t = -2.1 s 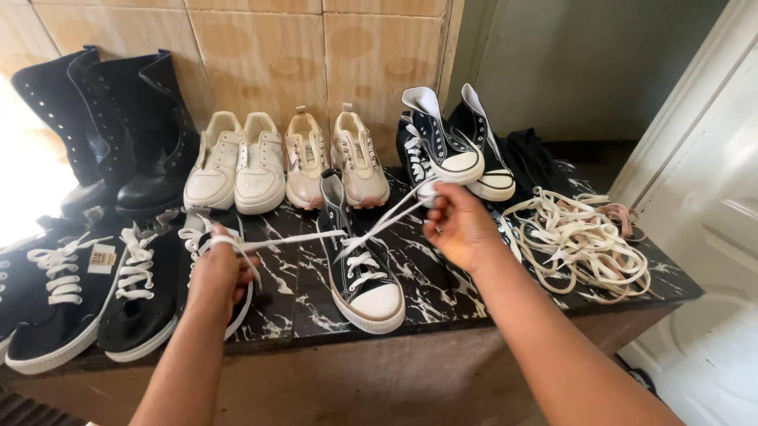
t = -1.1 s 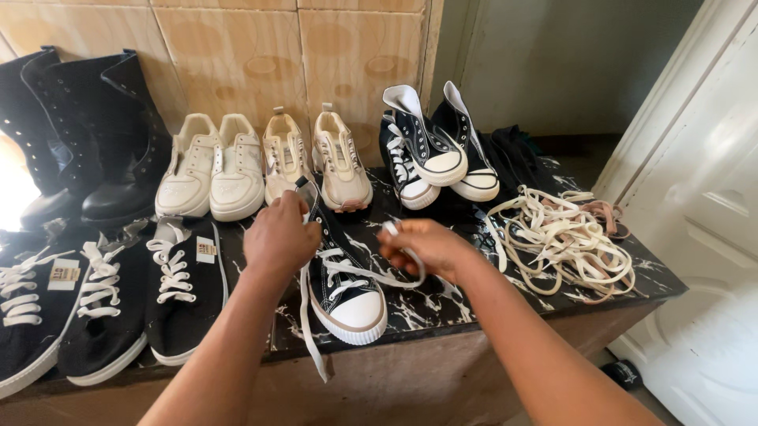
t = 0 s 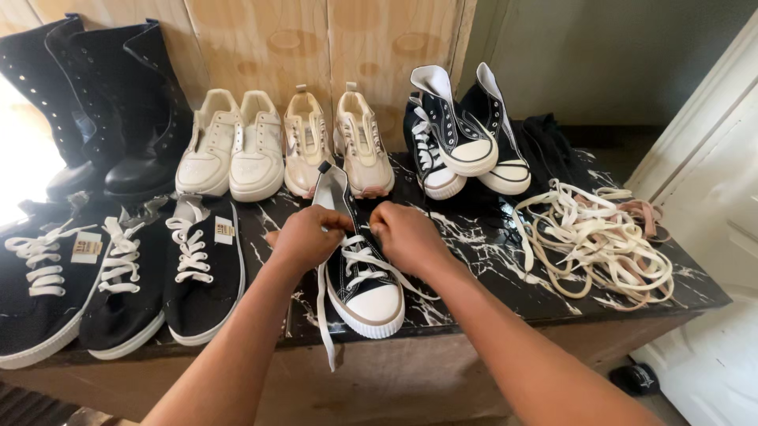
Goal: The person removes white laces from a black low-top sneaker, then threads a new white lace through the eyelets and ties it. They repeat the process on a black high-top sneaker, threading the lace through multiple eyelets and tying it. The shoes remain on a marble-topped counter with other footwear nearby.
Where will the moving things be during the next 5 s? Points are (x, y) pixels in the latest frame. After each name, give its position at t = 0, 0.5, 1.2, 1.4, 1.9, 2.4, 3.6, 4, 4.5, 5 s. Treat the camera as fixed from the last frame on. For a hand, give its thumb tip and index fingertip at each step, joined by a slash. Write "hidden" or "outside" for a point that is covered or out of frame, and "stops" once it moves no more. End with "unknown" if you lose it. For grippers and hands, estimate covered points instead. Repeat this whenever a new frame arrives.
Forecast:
white shoelace: (361, 260) (361, 258) (366, 238) (360, 248) (361, 250) (361, 257) (351, 248) (362, 248) (371, 250) (352, 252)
left hand: (341, 236)/(349, 228) (351, 227)/(345, 220) (341, 229)/(355, 222) (336, 227)/(354, 221) (329, 245)/(344, 240) (343, 243)/(344, 236) (291, 191)/(320, 195) (311, 203)/(322, 202) (357, 351)/(385, 315) (330, 232)/(307, 230)
right hand: (376, 226)/(380, 225) (362, 224)/(364, 219) (476, 83)/(460, 93) (386, 189)/(391, 179) (394, 184)/(394, 202) (414, 194)/(410, 212) (366, 247)/(369, 239) (396, 225)/(394, 221) (452, 194)/(446, 196) (334, 217)/(335, 209)

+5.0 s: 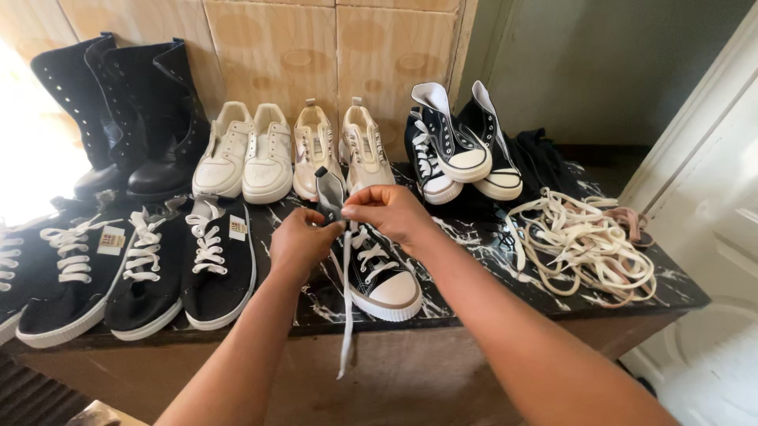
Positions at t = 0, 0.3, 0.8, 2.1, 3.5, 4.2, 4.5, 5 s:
white shoelace: (361, 245) (361, 242) (363, 248) (375, 251) (368, 253) (343, 234) (335, 238) (368, 241)
left hand: (341, 228)/(319, 227) (329, 237)/(333, 223) (332, 234)/(338, 225) (339, 237)/(343, 222) (349, 221)/(356, 214) (271, 228)/(269, 227) (187, 240)/(181, 234) (339, 238)/(337, 230)
right hand: (346, 212)/(347, 206) (373, 213)/(371, 196) (409, 188)/(403, 179) (441, 222)/(439, 226) (360, 220)/(367, 206) (333, 315)/(333, 283) (342, 296)/(348, 288) (417, 168)/(414, 168)

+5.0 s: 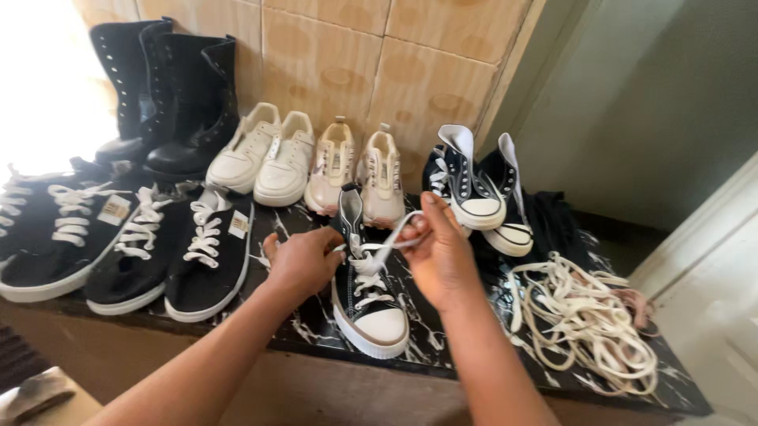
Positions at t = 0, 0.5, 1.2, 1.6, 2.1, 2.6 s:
white shoelace: (370, 263) (369, 267) (376, 276) stops
left hand: (342, 254)/(341, 245) (307, 240)/(310, 238) (338, 226)/(334, 219) (347, 244)/(376, 241) (358, 249)/(370, 240) (342, 235)/(372, 225)
right hand: (430, 201)/(428, 200) (451, 205)/(446, 199) (460, 245)/(451, 238) (403, 266)/(401, 270) (401, 249)/(398, 257) (396, 242)/(391, 249)

